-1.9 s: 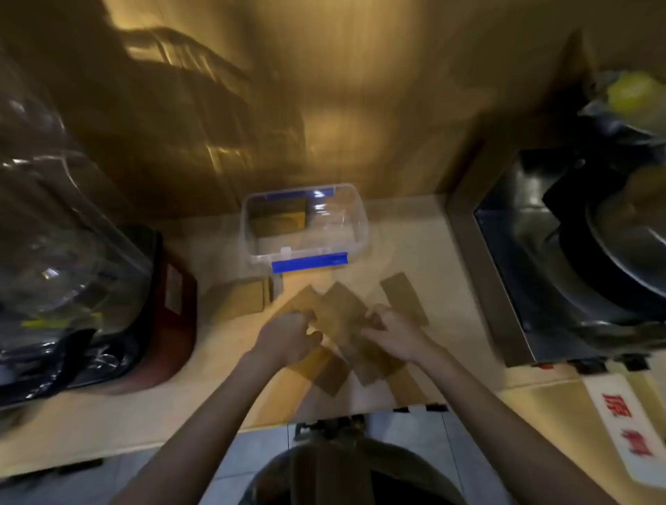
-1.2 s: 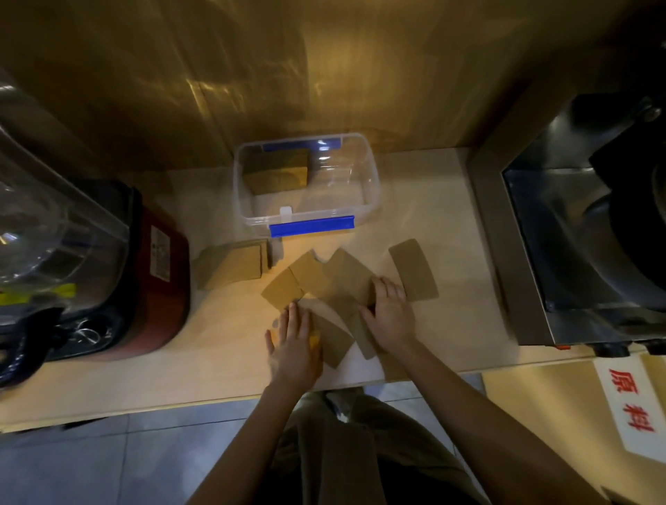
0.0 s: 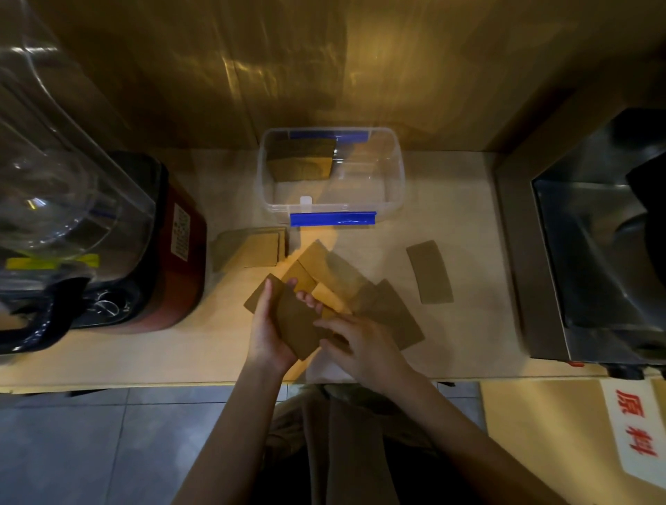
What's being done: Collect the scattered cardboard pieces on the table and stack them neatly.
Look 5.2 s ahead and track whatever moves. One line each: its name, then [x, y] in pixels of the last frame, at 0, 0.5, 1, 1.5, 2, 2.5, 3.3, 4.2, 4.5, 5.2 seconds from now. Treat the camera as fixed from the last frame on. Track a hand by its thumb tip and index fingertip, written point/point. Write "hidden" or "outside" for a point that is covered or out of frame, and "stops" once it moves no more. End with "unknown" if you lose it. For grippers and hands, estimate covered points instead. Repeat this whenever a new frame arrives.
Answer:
brown cardboard piece, growing into a stack: [286, 315] [278, 329] [272, 339] [277, 351] [273, 359] [270, 357] [268, 333] [269, 329] [280, 328] [304, 342]
brown cardboard sleeve: [344, 278] [338, 274] [336, 279] [328, 325] [323, 328] [301, 316] hidden hidden hidden hidden
brown cardboard sleeve: [306, 264] [306, 264] [306, 264] [306, 264] [306, 264] [306, 264] [306, 264] [299, 283] [323, 265] hidden
left hand: [274, 279]/[300, 281] [265, 291]/[293, 290] [260, 302]/[285, 303] [268, 312]/[292, 312] [262, 320]/[290, 317] [256, 317]/[289, 312] [243, 304]/[267, 296] [242, 296]/[269, 292] [257, 293]/[284, 289] [289, 302]/[312, 301]
right hand: [319, 337]/[312, 318] [336, 297]/[348, 259] [343, 299]/[351, 271] [332, 350]/[338, 316] [330, 361]/[340, 329] [307, 342]/[322, 294] [300, 306]/[298, 290] [319, 292]/[304, 266] [335, 289]/[338, 259] [367, 347]/[390, 322]

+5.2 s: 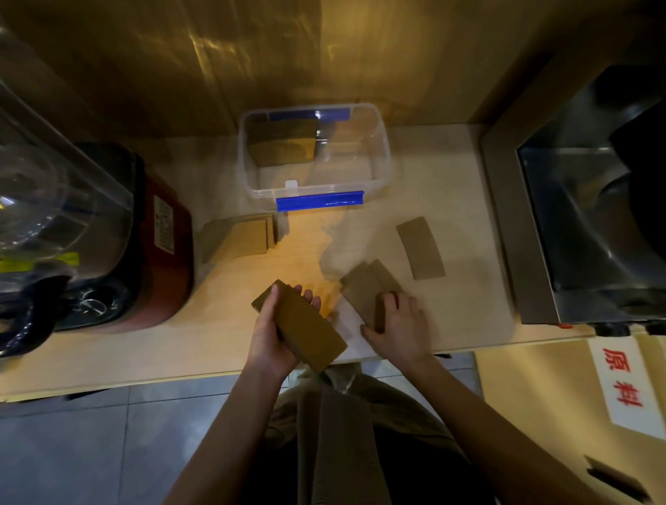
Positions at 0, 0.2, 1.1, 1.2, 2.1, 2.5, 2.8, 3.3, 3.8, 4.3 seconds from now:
brown cardboard piece, growing into a stack: [300, 325] [303, 327] [317, 309] [321, 306] [350, 280] [357, 272] [357, 273] [349, 274] [325, 276] [316, 285]
brown cardboard sleeve: [387, 282] [387, 282] [387, 282] [381, 285] [403, 264] [412, 249] [414, 248] [384, 235] hidden hidden
brown cardboard sleeve: [420, 248] [420, 248] [420, 248] [420, 248] [420, 248] [419, 244] [420, 245] [379, 232] hidden hidden
left hand: [281, 287]/[305, 285] [286, 290]/[309, 286] [313, 278]/[326, 268] [312, 274]/[325, 265] [345, 246]/[353, 244] [352, 236]/[360, 236] [351, 237]/[359, 237] [329, 236]/[353, 236] [313, 256]/[336, 244] [319, 272]/[316, 245]
right hand: [363, 326]/[384, 300] [364, 322]/[385, 296] [332, 322]/[335, 302] [368, 297]/[371, 285] [402, 290]/[415, 264] [415, 272]/[430, 255] [414, 273]/[431, 258] [383, 269]/[394, 240] [335, 309]/[336, 270] [349, 294]/[342, 295]

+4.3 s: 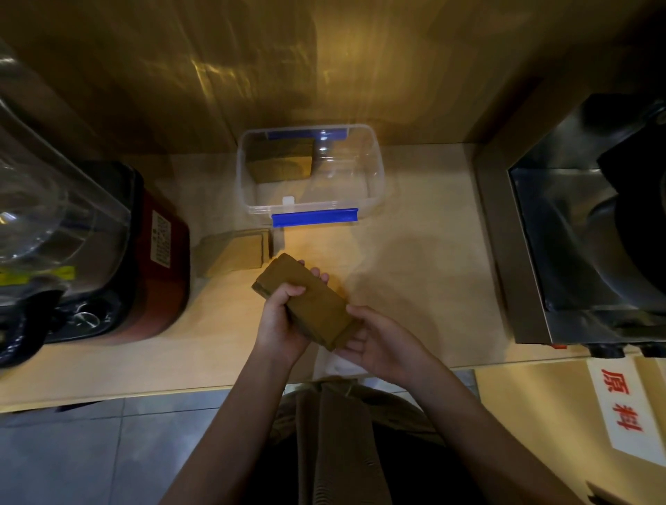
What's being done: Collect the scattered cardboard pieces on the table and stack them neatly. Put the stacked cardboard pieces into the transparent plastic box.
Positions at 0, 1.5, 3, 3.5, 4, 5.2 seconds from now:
brown cardboard piece, growing into a stack: [306, 301] [333, 292] [235, 248] [246, 261] [295, 292] [317, 313]
left hand: [309, 288]/[307, 262] [306, 300]/[297, 277] [215, 254]/[189, 257] [233, 263]/[216, 263] [287, 306]/[270, 287] [306, 330]/[281, 290]
right hand: [338, 310]/[333, 311] [360, 297]/[358, 279] [256, 242]/[252, 239] [262, 258]/[260, 254] [311, 299]/[312, 273] [334, 325]/[349, 283]

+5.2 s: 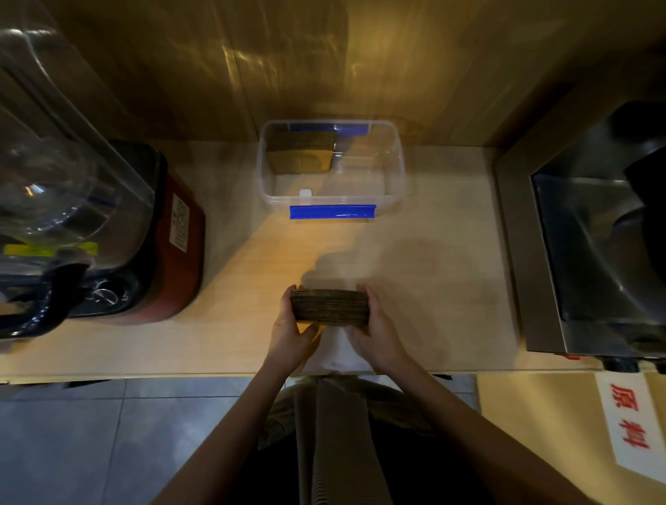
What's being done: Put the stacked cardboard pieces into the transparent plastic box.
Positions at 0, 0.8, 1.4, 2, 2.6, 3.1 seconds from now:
brown cardboard piece, growing into a stack: [330, 307] [328, 214] [307, 160] stops
left hand: [317, 324]/[294, 282] [303, 231]/[295, 195] [285, 177]/[271, 139] stops
right hand: [346, 321]/[363, 280] [348, 233]/[353, 189] [323, 179]/[331, 152] [311, 178]/[317, 155] [331, 147]/[317, 159] [344, 137]/[334, 146]

